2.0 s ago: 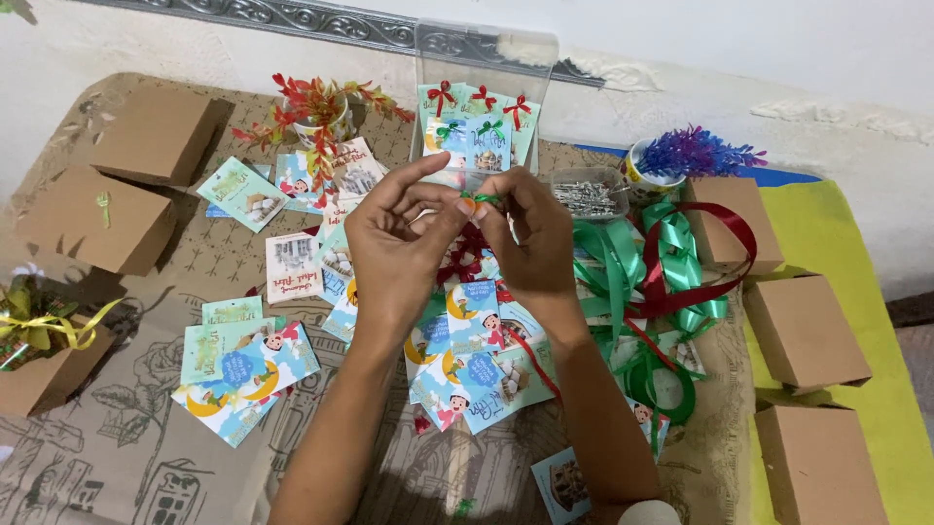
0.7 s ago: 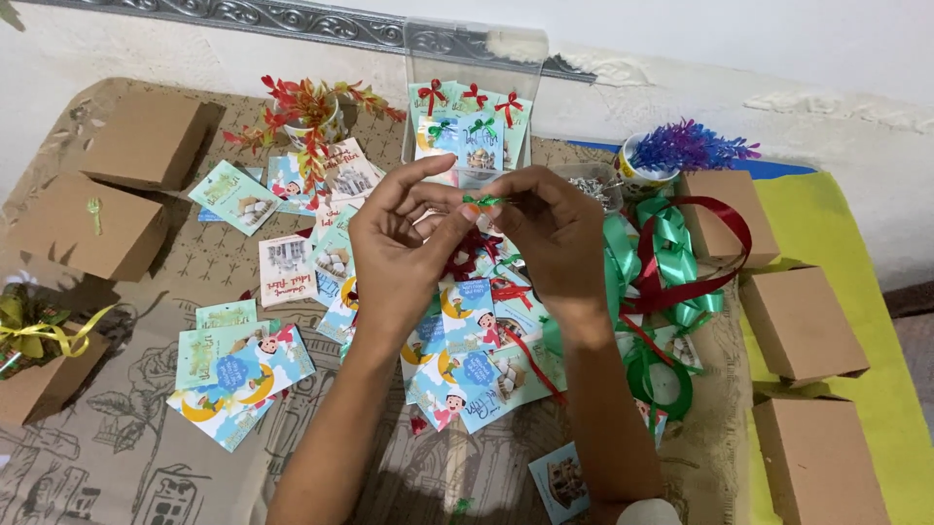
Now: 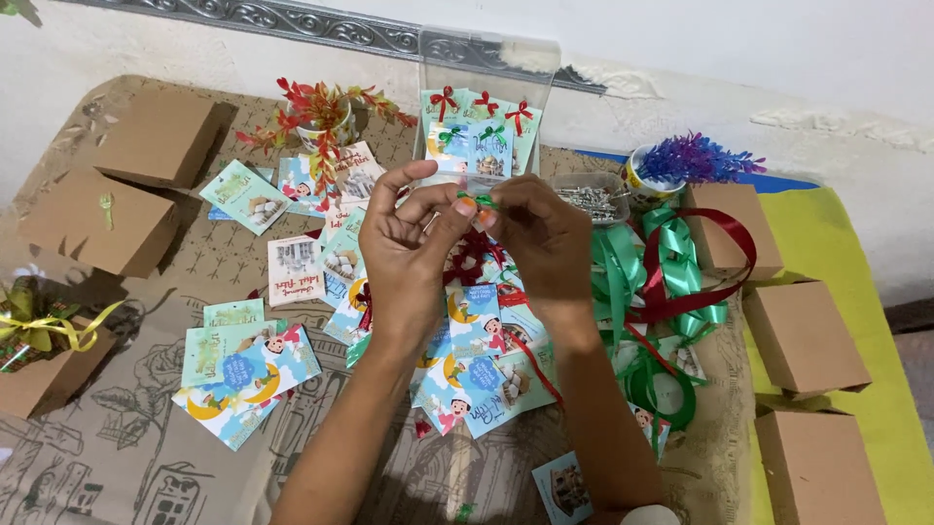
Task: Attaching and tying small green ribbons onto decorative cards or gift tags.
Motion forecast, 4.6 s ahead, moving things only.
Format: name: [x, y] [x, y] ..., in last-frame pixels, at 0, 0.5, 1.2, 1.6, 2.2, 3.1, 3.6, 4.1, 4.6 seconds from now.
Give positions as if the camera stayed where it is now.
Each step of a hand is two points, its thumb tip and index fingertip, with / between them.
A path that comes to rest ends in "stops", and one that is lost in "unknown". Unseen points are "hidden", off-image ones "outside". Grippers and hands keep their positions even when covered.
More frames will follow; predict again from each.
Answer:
small green ribbon bow: [477, 200] [483, 200] [480, 203] [492, 208] [482, 203] [562, 168] [560, 170] [562, 168] [522, 232]
blue card with yellow moon and cartoon child: [473, 316] [473, 316] [473, 316] [473, 316] [473, 316] [473, 316] [473, 316] [486, 339] [545, 337]
left hand: [471, 203]/[433, 164] [477, 201]/[438, 169] [477, 204]/[433, 169] [489, 210]/[449, 175] [471, 205]/[431, 175] [482, 299]/[474, 259] [462, 301]/[464, 289] [478, 321]/[482, 302] [485, 258]/[488, 237]
right hand: [486, 209]/[481, 204] [493, 203]/[489, 190] [481, 222]/[479, 234] [502, 220]/[499, 214] [486, 202]/[478, 201] [560, 178]/[568, 182] [558, 179]/[567, 179] [563, 176]/[571, 178] [520, 240]/[521, 240]

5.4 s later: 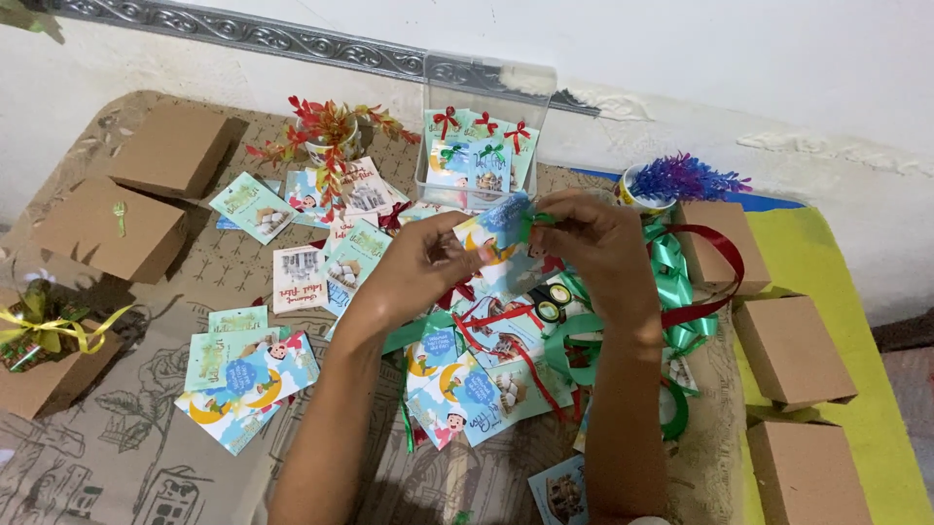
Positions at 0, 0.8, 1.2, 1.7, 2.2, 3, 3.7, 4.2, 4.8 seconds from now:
small green ribbon bow: [534, 220] [530, 206] [544, 205] [522, 214] [517, 218] [504, 217] [512, 219] [519, 219] hidden
blue card with yellow moon and cartoon child: [499, 244] [521, 207] [530, 199] [516, 210] [521, 206] [523, 218] [525, 217] [548, 213] [549, 202]
left hand: [482, 259]/[483, 240] [490, 229]/[479, 240] [491, 229]/[477, 241] [484, 230]/[474, 239] [489, 240]/[481, 241] [482, 223]/[472, 221] [491, 230]/[482, 228] [501, 240]/[495, 233] [508, 242]/[506, 232]
right hand: [534, 225]/[529, 220] [535, 204]/[540, 197] [544, 203]/[549, 196] [527, 215]/[528, 211] [526, 204]/[522, 205] [524, 218]/[509, 200] [533, 213]/[526, 200] [540, 212]/[536, 202] [541, 214]/[537, 210]

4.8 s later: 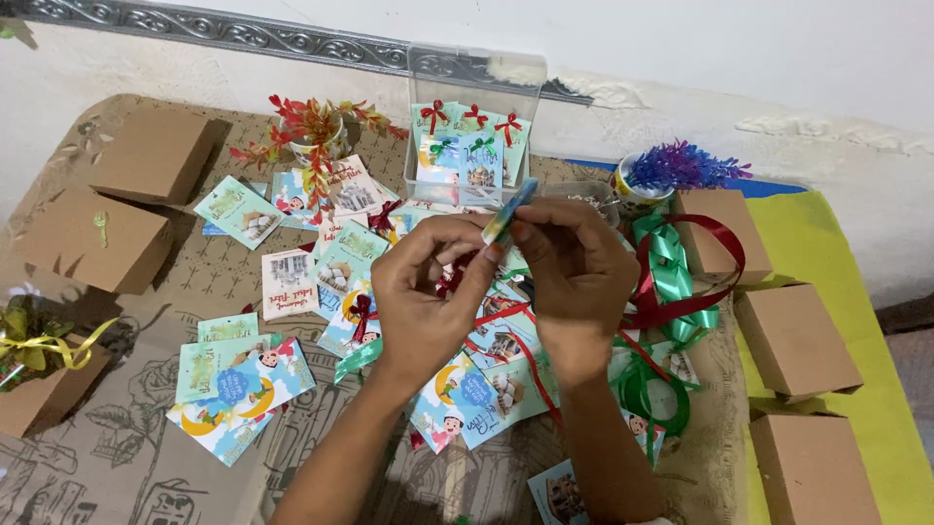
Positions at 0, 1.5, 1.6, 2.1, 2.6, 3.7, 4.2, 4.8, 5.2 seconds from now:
small green ribbon bow: hidden [499, 234] [498, 232] [505, 228] [492, 229] [484, 227] [475, 229] [448, 217] [454, 217]
blue card with yellow moon and cartoon child: [505, 233] [501, 263] [500, 262] [502, 271] [489, 268] [476, 267] [470, 267] [453, 261] [461, 264]
left hand: [494, 247]/[491, 237] [474, 229]/[459, 227] [479, 232]/[464, 228] [487, 249]/[465, 235] [472, 233]/[444, 221] [469, 229]/[405, 197] [459, 228]/[391, 203] [426, 225]/[374, 217] [442, 217]/[396, 208]
right hand: [528, 216]/[523, 212] [518, 227]/[530, 186] [517, 225]/[529, 190] [518, 225]/[534, 204] [571, 207]/[542, 185] [492, 236]/[485, 216] [481, 250]/[477, 226] [461, 265]/[471, 218] [474, 285]/[472, 239]

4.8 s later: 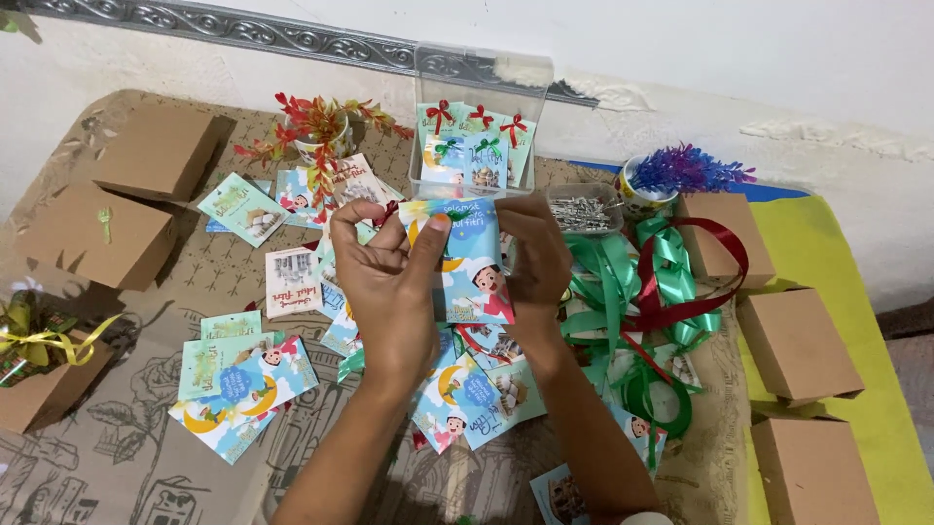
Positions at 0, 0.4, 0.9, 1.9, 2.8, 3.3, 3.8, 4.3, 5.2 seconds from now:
small green ribbon bow: [455, 217] [461, 217] [469, 219] [458, 215] [471, 216] [469, 216] [469, 211] [474, 216] [479, 228]
blue card with yellow moon and cartoon child: [460, 261] [468, 264] [468, 262] [461, 256] [472, 259] [468, 256] [466, 243] [471, 247] [476, 254]
left hand: [433, 224]/[381, 216] [450, 217]/[403, 207] [462, 216]/[400, 190] [443, 220]/[392, 207] [452, 217]/[392, 207] [456, 216]/[385, 199] [454, 218]/[385, 199] [462, 224]/[396, 196] [467, 228]/[407, 211]
right hand: [469, 266]/[479, 218] [481, 286]/[479, 239] [478, 220]/[464, 217] [477, 228]/[463, 219] [473, 240]/[481, 219] [459, 254]/[458, 223] [494, 223]/[495, 199] [498, 221]/[493, 217] [491, 237]/[496, 239]

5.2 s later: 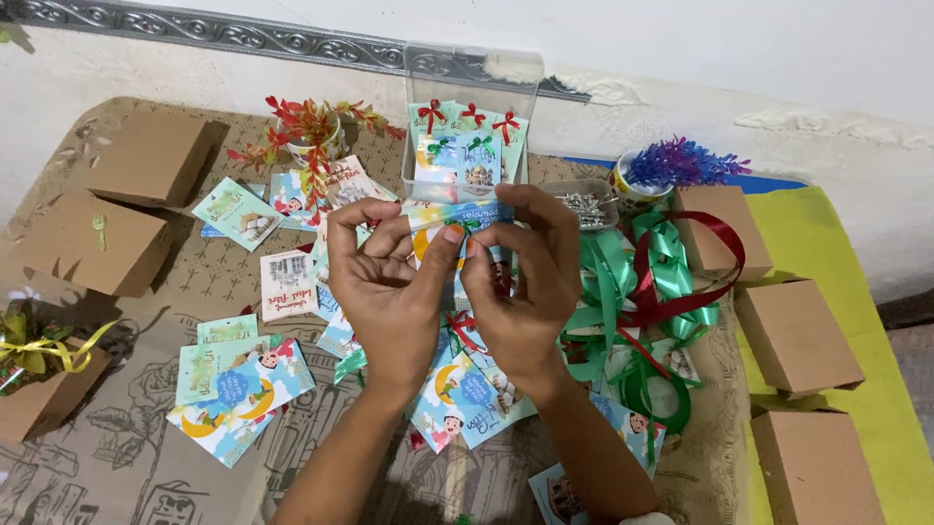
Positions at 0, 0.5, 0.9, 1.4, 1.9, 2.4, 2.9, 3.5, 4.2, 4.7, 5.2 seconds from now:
small green ribbon bow: [464, 229] [460, 229] [460, 227] [469, 225] [472, 229] [479, 228] [486, 235] [475, 233] stops
blue card with yellow moon and cartoon child: [461, 255] [458, 257] [459, 253] [463, 251] [467, 260] [483, 255] [489, 273] [475, 264] stops
left hand: [451, 229]/[391, 213] [446, 230]/[379, 216] [458, 231]/[390, 197] [452, 230]/[402, 202] [441, 229]/[389, 198] [443, 223]/[430, 201] [455, 225]/[440, 196] [453, 225]/[451, 206] [461, 227]/[452, 207] [454, 224]/[453, 211] [456, 222]/[460, 213]
right hand: [476, 238]/[481, 239] [464, 241]/[468, 241] [471, 237]/[478, 240] [485, 236]/[491, 236] [507, 219]/[508, 200] [529, 208]/[527, 186] [524, 220]/[498, 205] [512, 211]/[501, 199] [512, 211]/[499, 213] stops

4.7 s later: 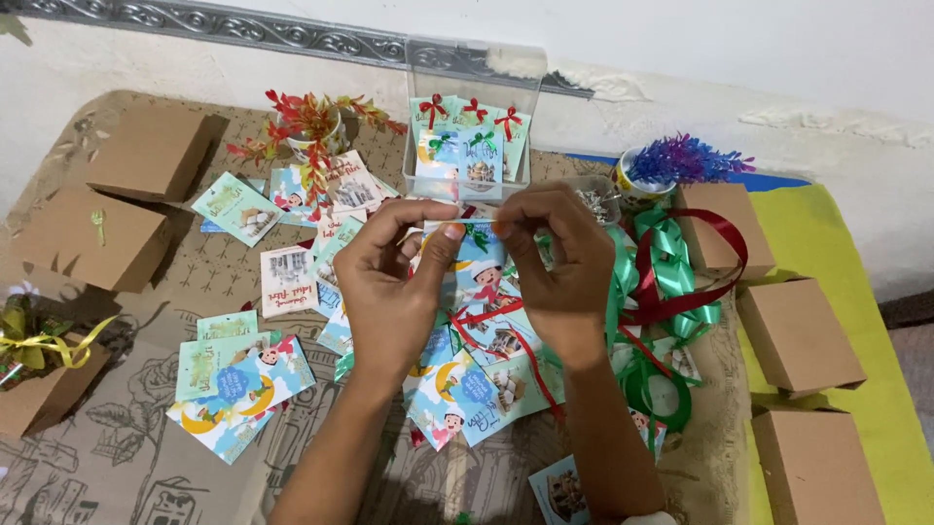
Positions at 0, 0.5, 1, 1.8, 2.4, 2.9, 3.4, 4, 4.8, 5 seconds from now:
small green ribbon bow: [476, 236] [477, 235] [478, 242] [474, 253] [463, 256] [433, 225] [532, 125] [508, 145] [506, 138] [512, 134]
blue card with yellow moon and cartoon child: [471, 262] [474, 261] [472, 266] [471, 271] [462, 275] [439, 244] [529, 138] [503, 157] [503, 150] [508, 146]
left hand: [456, 222]/[454, 208] [458, 219]/[461, 210] [463, 220]/[463, 211] [448, 223]/[464, 233] [438, 221]/[453, 228] [401, 198]/[413, 196] [321, 198]/[307, 158] [266, 207]/[254, 167] [245, 203]/[234, 171] [245, 203]/[238, 170]
right hand: [510, 210]/[496, 217] [508, 213]/[496, 213] [499, 222]/[489, 217] [506, 217]/[498, 225] [502, 222]/[492, 242] [480, 245]/[472, 248] [564, 152]/[556, 160] [538, 153]/[534, 156] [446, 169]/[469, 198] [445, 163]/[465, 179]

